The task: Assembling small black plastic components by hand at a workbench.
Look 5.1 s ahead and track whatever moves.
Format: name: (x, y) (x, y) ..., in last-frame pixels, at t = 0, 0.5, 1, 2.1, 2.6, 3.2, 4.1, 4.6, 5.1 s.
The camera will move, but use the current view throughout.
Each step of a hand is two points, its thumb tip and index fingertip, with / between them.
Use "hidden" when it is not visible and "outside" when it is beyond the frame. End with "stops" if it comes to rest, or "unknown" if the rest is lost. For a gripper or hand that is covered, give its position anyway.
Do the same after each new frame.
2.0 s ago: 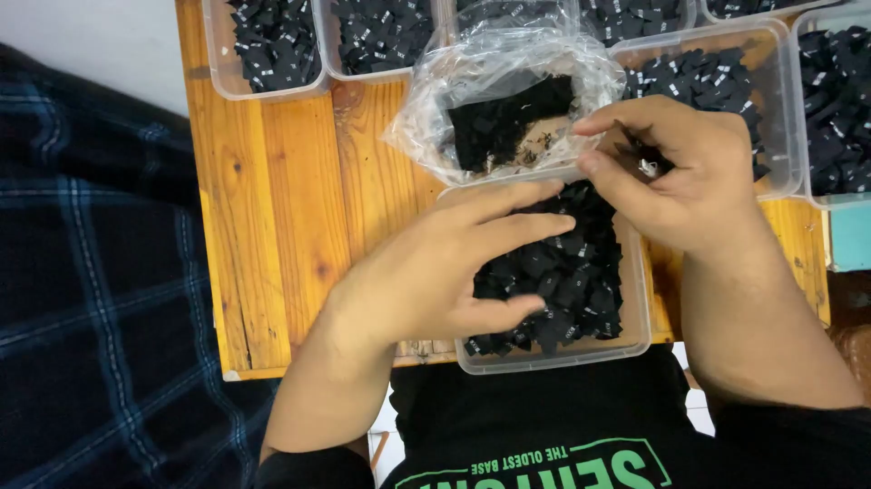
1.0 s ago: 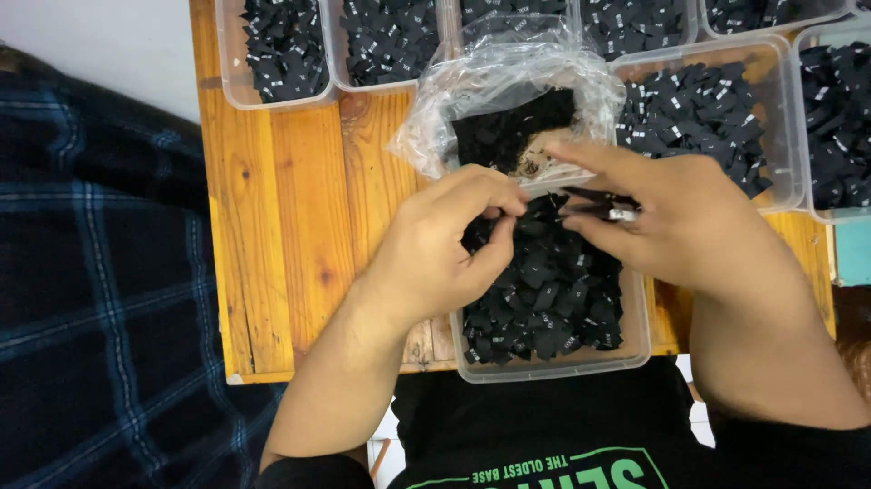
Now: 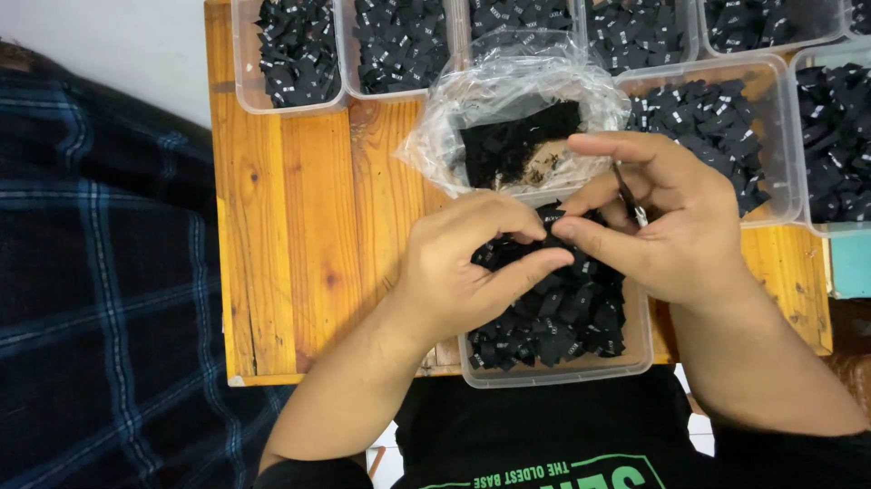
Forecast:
black thread snips: (630, 198) (632, 193) (641, 206) (656, 182) (677, 161) (662, 170) (652, 166) (636, 161) (622, 174)
small black label: (553, 238) (553, 233) (554, 245) (551, 222) (550, 221) (551, 216) (545, 211) (539, 214) (534, 211)
left hand: (569, 260)/(544, 242) (546, 244)/(547, 247) (540, 254)/(532, 247) (540, 239)/(527, 213) (536, 234)/(521, 207) (531, 226)/(519, 199) (526, 225)/(511, 191) (522, 222)/(513, 191) (524, 221)/(530, 198)
right hand: (558, 225)/(576, 144) (566, 218)/(581, 140) (564, 240)/(587, 152) (565, 212)/(595, 146) (600, 178)/(617, 124) (579, 199)/(606, 134) (574, 196)/(595, 132) (567, 195)/(585, 127) (552, 205)/(571, 136)

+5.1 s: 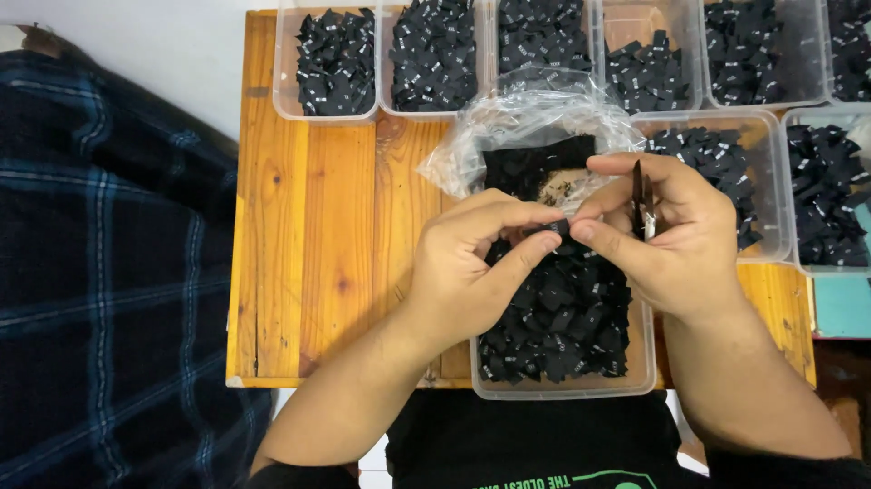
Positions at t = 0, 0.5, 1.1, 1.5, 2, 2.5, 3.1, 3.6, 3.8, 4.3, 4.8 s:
black thread snips: (642, 201) (641, 197) (589, 235) (584, 239) (582, 238) (581, 236) (586, 228) (629, 234) (616, 238) (620, 232) (630, 224)
small black label: (561, 228) (559, 226) (538, 214) (541, 217) (542, 217) (542, 216) (545, 215) (563, 227) (558, 235) (563, 225) (569, 230)
left hand: (556, 236)/(562, 215) (550, 231)/(555, 218) (536, 221)/(539, 211) (537, 224)/(538, 213) (543, 226)/(546, 218) (540, 226)/(544, 215) (543, 224)/(546, 211) (567, 242)/(570, 204) (570, 247)/(557, 176) (553, 239)/(543, 188) (562, 242)/(566, 198)
right hand: (574, 226)/(596, 163) (610, 208)/(598, 163) (574, 247)/(582, 219) (569, 248)/(578, 228) (570, 247)/(577, 230) (568, 246)/(577, 228) (577, 238)/(584, 223) (576, 238)/(576, 223) (571, 241)/(566, 237) (576, 241)/(579, 232) (582, 235)/(587, 235)

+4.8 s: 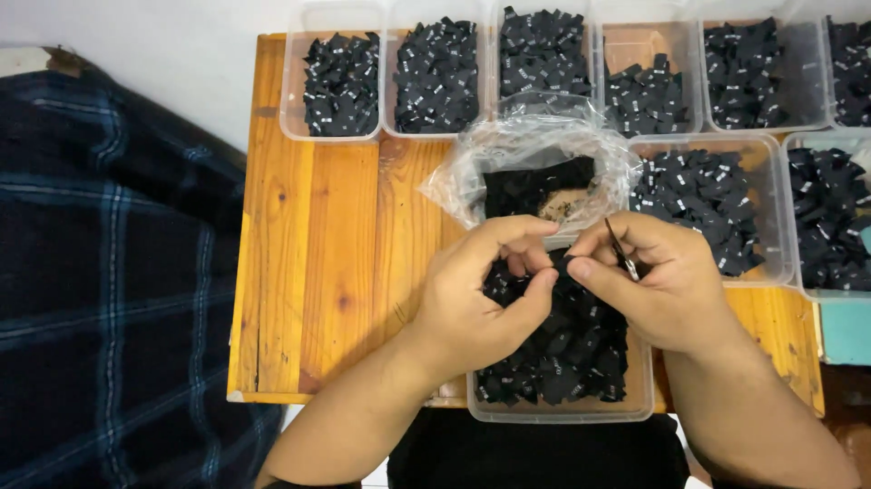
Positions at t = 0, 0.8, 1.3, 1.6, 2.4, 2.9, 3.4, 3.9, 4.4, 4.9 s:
black thread snips: (622, 253) (608, 259) (599, 264) (602, 263) (603, 272) (602, 272) (602, 274) (603, 274) (600, 264) (600, 265)
small black label: (559, 259) (578, 224) (561, 246) (564, 248) (568, 254) (569, 259) (568, 262) (568, 261) (563, 254) (563, 254)
left hand: (551, 273)/(554, 231) (566, 227)/(570, 219) (547, 244)/(549, 234) (554, 251)/(551, 238) (558, 257)/(557, 245) (561, 263)/(555, 244) (560, 262)/(561, 245) (560, 262)/(562, 244) (551, 255)/(541, 239) (552, 255)/(541, 237)
right hand: (574, 262)/(579, 263) (636, 253)/(611, 231) (584, 273)/(576, 241) (581, 277)/(577, 242) (580, 291)/(579, 251) (578, 296)/(579, 244) (577, 292)/(581, 253) (578, 287)/(581, 253) (581, 276)/(578, 241) (578, 277)/(578, 244)

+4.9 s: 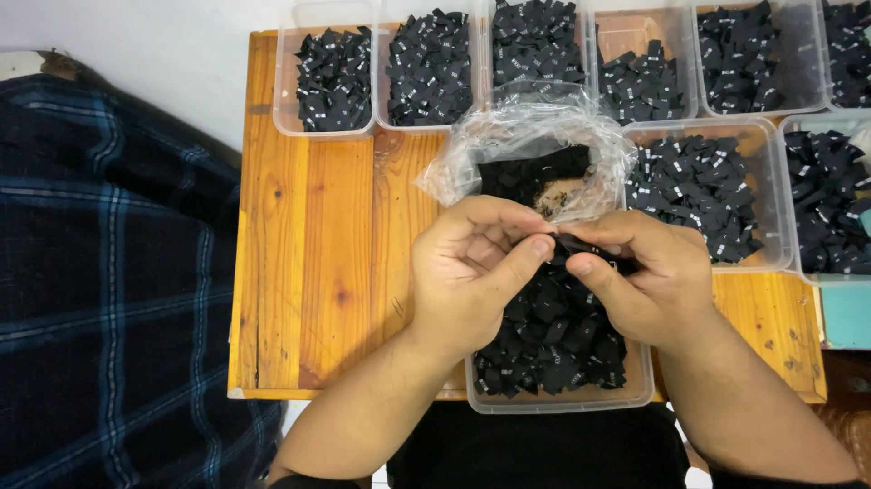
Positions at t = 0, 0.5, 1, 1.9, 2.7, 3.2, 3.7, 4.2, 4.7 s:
black thread snips: (596, 251) (597, 253) (593, 248) (574, 235) (583, 244) (587, 246) stops
small black label: (557, 239) (563, 242) (559, 236) (536, 213) (548, 228) stops
left hand: (546, 240)/(534, 223) (555, 246)/(546, 231) (551, 238)/(542, 224) (528, 222)/(508, 197) (542, 235)/(522, 209) (545, 238)/(524, 207) (542, 238)/(522, 206) stops
right hand: (574, 263)/(573, 231) (573, 266)/(573, 228) (567, 259)/(570, 227) (563, 243)/(564, 229) (563, 250)/(561, 232) (567, 252)/(565, 233) stops

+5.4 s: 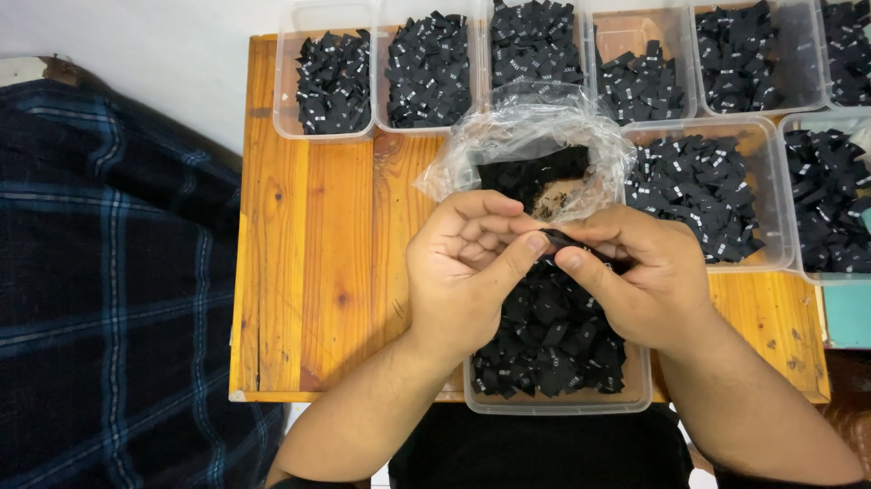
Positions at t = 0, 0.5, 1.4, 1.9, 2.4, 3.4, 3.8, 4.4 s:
black thread snips: (585, 249) (589, 248) (585, 245) (580, 237) (582, 239) (587, 214) (599, 219) (663, 169)
small black label: (547, 235) (547, 233) (549, 232) (549, 227) (550, 228) (520, 209) (520, 210) (470, 83)
left hand: (537, 239)/(517, 211) (538, 238)/(517, 209) (543, 238)/(520, 211) (544, 237)/(520, 214) (546, 239)/(523, 211) (506, 214)/(510, 190) (510, 214)/(509, 200) (508, 62)/(508, 44)
right hand: (565, 256)/(564, 236) (571, 254)/(565, 233) (561, 250)/(562, 233) (566, 243)/(565, 231) (560, 246)/(559, 233) (580, 215)/(575, 163) (575, 225)/(591, 158) (663, 179)/(674, 134)

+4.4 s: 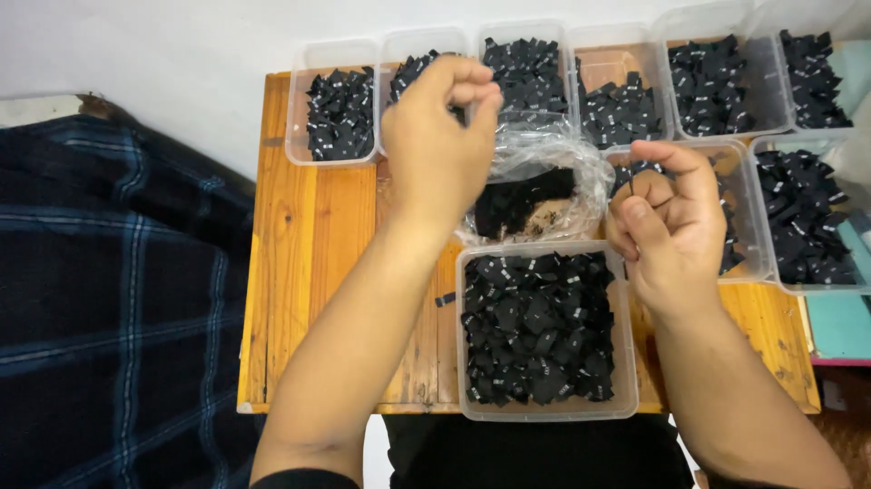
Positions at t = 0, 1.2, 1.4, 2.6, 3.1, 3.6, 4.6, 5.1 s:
black thread snips: (631, 187) (599, 212) (598, 212) (607, 212) (617, 217) (615, 245) (624, 244) (621, 235)
small black label: (445, 299) hidden hidden (431, 244) (528, 211) (552, 229) (561, 229) (568, 230)
left hand: (491, 96)/(491, 81) (466, 263)/(494, 278) (486, 273)/(480, 288) (432, 251)/(426, 262) (531, 220)/(519, 208) (546, 235)/(554, 219) (552, 236)/(552, 223) (561, 229)/(561, 218)
right hand: (631, 196)/(640, 156) (574, 212)/(588, 183) (575, 212)/(589, 184) (578, 212)/(592, 180) (586, 213)/(588, 192) (572, 236)/(573, 222) (585, 232)/(579, 218) (579, 232)/(578, 221)

